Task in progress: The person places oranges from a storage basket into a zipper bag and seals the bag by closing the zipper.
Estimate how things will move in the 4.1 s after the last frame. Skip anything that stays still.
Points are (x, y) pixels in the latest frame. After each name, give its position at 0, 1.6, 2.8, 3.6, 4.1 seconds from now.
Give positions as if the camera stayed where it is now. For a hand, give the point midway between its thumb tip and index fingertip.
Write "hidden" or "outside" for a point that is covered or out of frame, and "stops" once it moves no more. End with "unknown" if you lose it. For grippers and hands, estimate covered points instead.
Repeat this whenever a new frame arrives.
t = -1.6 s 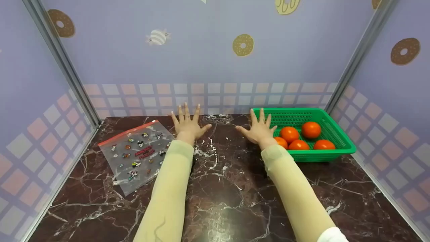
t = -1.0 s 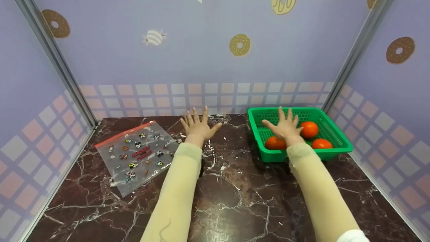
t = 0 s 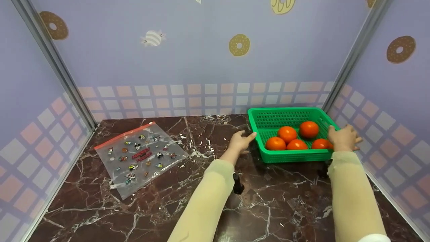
green plastic basket: (298, 134) (282, 137) (245, 145) (229, 152) (227, 153)
orange: (321, 145) (305, 150) (272, 160) (257, 166) (256, 168)
orange: (309, 130) (295, 133) (265, 140) (249, 145) (248, 146)
left hand: (247, 129) (234, 133) (195, 141) (177, 149) (175, 150)

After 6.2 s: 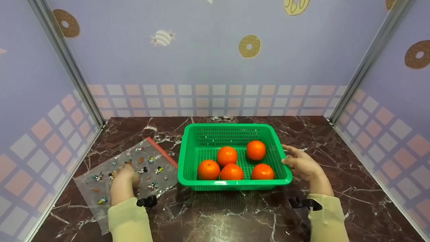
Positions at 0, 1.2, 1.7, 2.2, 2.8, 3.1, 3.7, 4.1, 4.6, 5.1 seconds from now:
clear printed bag with red zipper: (128, 182) (116, 186) (117, 186) (116, 186) (117, 186) (119, 184) (128, 171) (144, 167) (156, 168) (163, 169)
left hand: (132, 168) (142, 168) (151, 160) (160, 166) (153, 164) (150, 160) (153, 142) (160, 138) (167, 139) (176, 142)
right hand: (279, 150) (279, 150) (279, 150) (279, 150) (278, 151) (278, 151) (278, 150) (279, 150) (263, 137) (189, 146)

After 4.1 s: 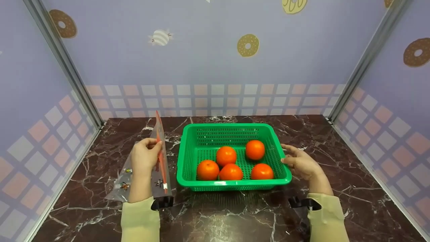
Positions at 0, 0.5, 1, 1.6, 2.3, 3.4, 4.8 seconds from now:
clear printed bag with red zipper: (142, 168) (155, 169) (162, 170) (168, 170) (167, 164) (173, 161) (175, 162)
left hand: (158, 139) (166, 140) (174, 142) (179, 144) (151, 137) (157, 132) (162, 133)
right hand: (278, 149) (263, 137) (188, 147) (179, 148) (184, 146) (193, 146) (244, 144)

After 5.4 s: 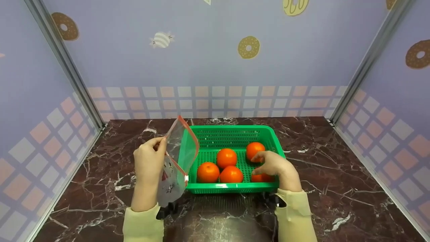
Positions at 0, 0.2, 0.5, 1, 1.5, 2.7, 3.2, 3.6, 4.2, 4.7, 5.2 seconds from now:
orange: (262, 177) (262, 177) (262, 175) (261, 174) (261, 172) (252, 155) (247, 148) (239, 147) (214, 141) (190, 137) (183, 144)
right hand: (250, 165) (249, 167) (249, 170) (252, 173) (251, 169) (246, 146) (243, 138) (236, 136) (210, 129) (185, 127) (177, 132)

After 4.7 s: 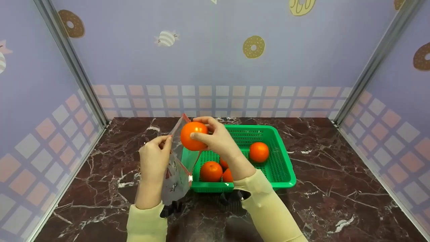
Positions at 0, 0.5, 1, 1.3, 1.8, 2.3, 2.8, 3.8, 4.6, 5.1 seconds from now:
clear printed bag with red zipper: (178, 164) (177, 165) (176, 165) (176, 165) (175, 164) (165, 153) (167, 154) (175, 159) stops
orange: (194, 136) (187, 142) (177, 153) (167, 164) (164, 172) (161, 167) (156, 172) (162, 174) stops
left hand: (169, 134) (167, 133) (164, 133) (163, 133) (160, 132) (140, 128) (145, 128) (158, 132) stops
right hand: (190, 125) (181, 131) (180, 133) (188, 132) (194, 147) (185, 133) (190, 139) (214, 123) (242, 127) (247, 138)

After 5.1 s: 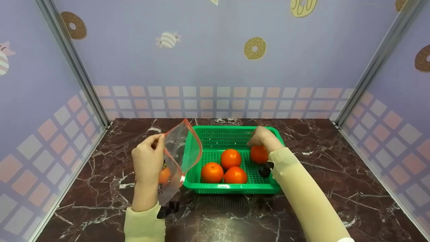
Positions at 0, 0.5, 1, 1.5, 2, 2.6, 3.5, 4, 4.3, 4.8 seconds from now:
orange: (259, 154) (259, 156) (260, 157) (259, 151) (254, 143) (248, 139) (238, 135) (225, 137) (215, 138) (200, 140)
right hand: (248, 140) (250, 150) (251, 154) (248, 146) (243, 137) (239, 130) (234, 123) (223, 125) (212, 126) (196, 129)

